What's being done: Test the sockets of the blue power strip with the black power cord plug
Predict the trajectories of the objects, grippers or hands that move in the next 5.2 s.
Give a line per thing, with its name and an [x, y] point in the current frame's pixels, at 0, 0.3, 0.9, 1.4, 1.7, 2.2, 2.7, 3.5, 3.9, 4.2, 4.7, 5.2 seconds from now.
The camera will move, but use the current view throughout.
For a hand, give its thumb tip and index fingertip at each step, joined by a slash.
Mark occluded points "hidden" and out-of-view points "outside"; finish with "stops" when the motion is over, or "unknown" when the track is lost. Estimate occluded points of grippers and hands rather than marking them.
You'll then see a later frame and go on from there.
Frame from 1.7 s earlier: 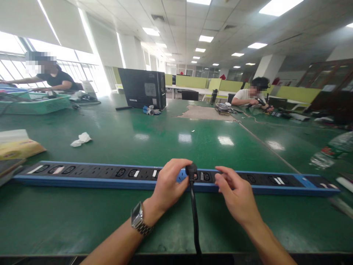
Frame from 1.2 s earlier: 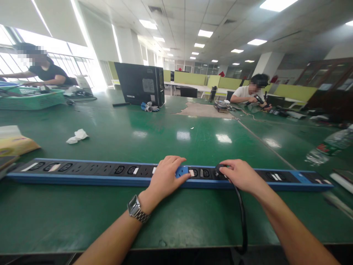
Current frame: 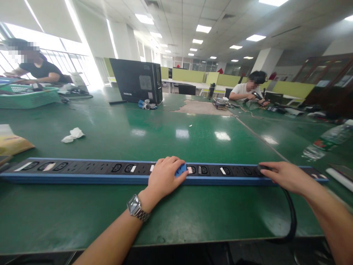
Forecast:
black power cord plug: [261, 170] [242, 162] [137, 169] [171, 166] [180, 168] [213, 163] [219, 169] [231, 156] [263, 170] [260, 170] [155, 162] [137, 169]
left hand: [186, 171]/[185, 166] [204, 182]/[206, 162] [147, 171]/[142, 162] [172, 170]/[172, 159] [180, 172]/[182, 164] [211, 171]/[213, 149] [195, 175]/[194, 161] [196, 176]/[194, 165] [196, 176]/[194, 165] [195, 175]/[194, 164] [164, 168]/[162, 152] [144, 174]/[148, 164]
right hand: [261, 170]/[259, 166] [242, 169]/[239, 161] [224, 168]/[224, 166] [225, 168]/[223, 167] [224, 169]/[223, 167] [214, 163]/[212, 160] [217, 165]/[215, 168] [229, 154]/[229, 155] [262, 163]/[263, 166] [258, 165]/[260, 167] [215, 164]/[213, 161] [221, 169]/[220, 167]

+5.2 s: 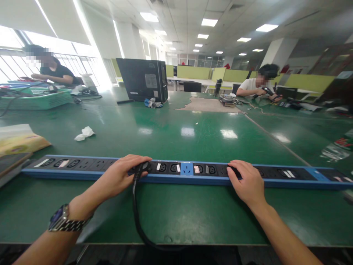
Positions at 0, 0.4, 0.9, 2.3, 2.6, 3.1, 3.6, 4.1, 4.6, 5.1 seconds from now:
black power cord plug: [143, 167] [137, 152] [189, 167] [226, 169] [247, 155] [277, 170] [228, 167] [183, 171] [139, 158] [145, 167]
left hand: [150, 172]/[155, 161] [154, 160]/[156, 144] [186, 172]/[193, 163] [204, 177]/[205, 162] [204, 177]/[205, 162] [204, 177]/[205, 164] [214, 185]/[214, 157] [176, 171]/[183, 159] [147, 162]/[145, 146] [148, 170]/[152, 161]
right hand: [230, 168]/[228, 166] [230, 168]/[228, 166] [230, 168]/[228, 165] [226, 167]/[225, 168] [245, 155]/[244, 156] [274, 169]/[273, 168] [231, 168]/[229, 164] [186, 176]/[183, 170] [219, 165]/[217, 164] [219, 166]/[219, 166]

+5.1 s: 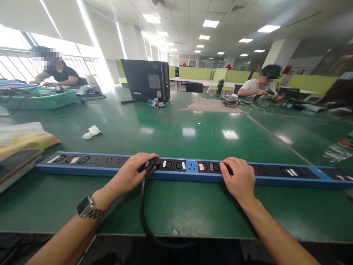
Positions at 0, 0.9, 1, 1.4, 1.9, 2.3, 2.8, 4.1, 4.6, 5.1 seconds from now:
black power cord plug: [152, 163] [191, 165] [191, 163] [219, 160] [231, 165] [232, 165] [252, 151] [276, 168] [193, 163] [152, 161]
left hand: [155, 167]/[158, 158] [188, 168]/[194, 159] [188, 168]/[195, 160] [216, 167]/[220, 148] [205, 168]/[204, 162] [205, 167]/[204, 162] [205, 167]/[204, 162] [204, 166]/[203, 163] [191, 164]/[198, 150] [154, 167]/[155, 157]
right hand: [223, 164]/[222, 164] [224, 165]/[222, 164] [224, 165]/[222, 165] [223, 159]/[220, 157] [229, 162]/[229, 163] [230, 160]/[233, 165] [249, 151]/[250, 155] [276, 163]/[278, 166] [196, 158]/[196, 158] [219, 163]/[220, 161]

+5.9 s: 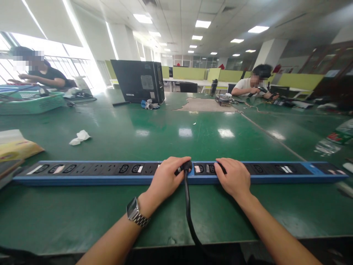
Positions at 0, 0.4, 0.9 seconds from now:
black power cord plug: [187, 166] [202, 162] [240, 162]
left hand: [187, 169]/[191, 160] [198, 166]/[203, 151] [192, 175]/[187, 162]
right hand: [217, 164]/[216, 162] [213, 156]/[211, 155] [240, 158]/[237, 160]

